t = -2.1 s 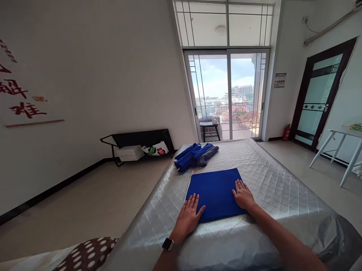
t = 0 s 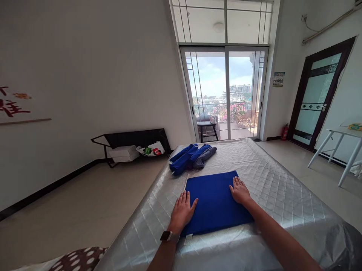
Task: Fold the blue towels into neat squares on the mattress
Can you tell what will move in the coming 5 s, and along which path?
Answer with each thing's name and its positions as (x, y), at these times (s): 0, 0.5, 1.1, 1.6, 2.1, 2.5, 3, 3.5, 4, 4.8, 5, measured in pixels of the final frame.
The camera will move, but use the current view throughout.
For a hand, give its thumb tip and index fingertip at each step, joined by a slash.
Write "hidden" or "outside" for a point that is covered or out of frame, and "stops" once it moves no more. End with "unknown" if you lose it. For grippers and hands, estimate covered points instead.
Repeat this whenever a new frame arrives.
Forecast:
left hand: (197, 198)/(189, 190) (233, 185)/(231, 178) (198, 182)/(190, 179) (201, 183)/(195, 178) (228, 184)/(228, 178) (196, 182)/(192, 178) (192, 184)/(190, 178) (197, 179)/(190, 175) (227, 194)/(225, 184) (196, 206)/(191, 195) (204, 206)/(201, 194)
right hand: (229, 184)/(232, 176) (233, 186)/(233, 178) (229, 183)/(232, 175) (227, 177)/(231, 170) (229, 179)/(229, 171) (228, 177)/(230, 171) (228, 176)/(231, 170) (230, 185)/(233, 178) (230, 186)/(232, 178) (233, 200)/(235, 189) (234, 203)/(235, 191)

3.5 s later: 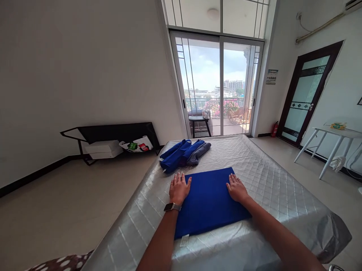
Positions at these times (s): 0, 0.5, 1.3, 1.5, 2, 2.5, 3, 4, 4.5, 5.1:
left hand: (191, 177)/(184, 173) (224, 191)/(221, 181) (191, 205)/(186, 193) (199, 204)/(196, 192) (225, 222)/(227, 207) (209, 225)/(211, 226) (209, 222)/(212, 227) (211, 225)/(212, 229) (177, 241)/(179, 240) (178, 240)/(178, 238)
right hand: (227, 182)/(229, 175) (226, 183)/(228, 175) (230, 197)/(231, 186) (230, 200)/(231, 188) (231, 199)/(231, 188) (232, 200)/(229, 190) (231, 219)/(229, 219) (230, 221)/(228, 223) (251, 216)/(247, 218) (250, 206)/(248, 209)

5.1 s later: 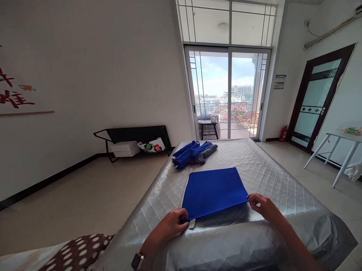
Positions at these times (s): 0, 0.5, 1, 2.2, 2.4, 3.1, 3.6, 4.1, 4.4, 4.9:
bright blue folded towel: (214, 191) (215, 187) (220, 204) (235, 137) (234, 148) stops
gray-blue towel: (206, 154) (206, 154) (206, 154) (206, 154) (206, 154) (206, 154) (206, 154) (208, 170) (216, 185) (217, 197)
left hand: (186, 223)/(186, 222) (183, 213)/(186, 213) (176, 211)/(184, 208) (218, 139)/(219, 139) (220, 155)/(222, 155) (213, 173)/(215, 174) (190, 177)/(191, 178) (189, 175)/(190, 178) (207, 180)/(213, 180) (218, 210)/(224, 197)
right hand: (249, 201)/(248, 204) (250, 199)/(246, 197) (274, 193)/(265, 190) (257, 136)/(254, 135) (256, 153)/(252, 154) (242, 159)/(239, 161) (196, 169)/(195, 165) (213, 175)/(209, 175) (225, 194)/(222, 192) (228, 209)/(221, 202)

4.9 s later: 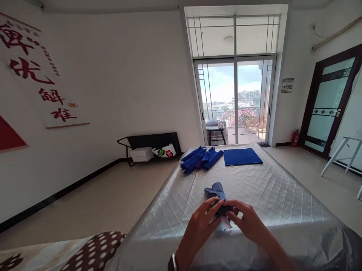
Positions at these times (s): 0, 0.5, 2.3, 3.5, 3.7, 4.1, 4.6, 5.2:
gray-blue towel: (217, 200) (222, 210) (219, 162) (221, 190) stops
left hand: (217, 213)/(223, 201) (211, 230)/(217, 218) unknown
right hand: (226, 212)/(220, 205) (229, 225)/(223, 212) (278, 149)/(277, 150) (277, 187)/(271, 187) (260, 172)/(256, 171) (259, 175)/(258, 171) (262, 174)/(261, 170) (200, 183)/(201, 178)

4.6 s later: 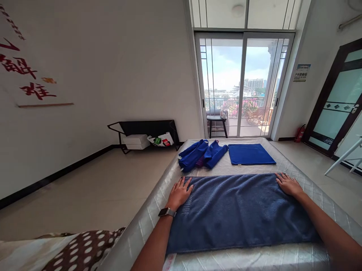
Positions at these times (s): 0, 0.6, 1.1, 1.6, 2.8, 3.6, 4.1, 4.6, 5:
left hand: (191, 185)/(189, 178) (192, 184)/(190, 178) (199, 185)/(197, 177) stops
right hand: (277, 178)/(275, 172) (204, 187)/(204, 179) (205, 184)/(206, 176) (204, 186)/(204, 178) (253, 181)/(253, 174) (260, 178)/(258, 171) (244, 183)/(242, 176) (276, 178)/(276, 172) (265, 178)/(264, 171)

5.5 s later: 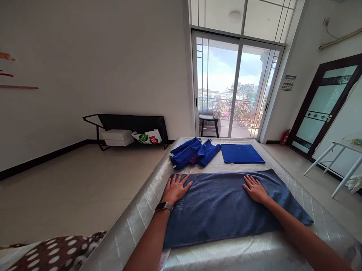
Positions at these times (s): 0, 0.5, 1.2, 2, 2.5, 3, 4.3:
left hand: (191, 182)/(187, 174) (190, 181)/(188, 173) (191, 211)/(190, 197) stops
right hand: (243, 184)/(244, 176) (251, 183)/(250, 175) (227, 201)/(228, 189) (264, 202)/(262, 191) (294, 201)/(289, 196) (307, 203)/(301, 201) (264, 159)/(262, 161)

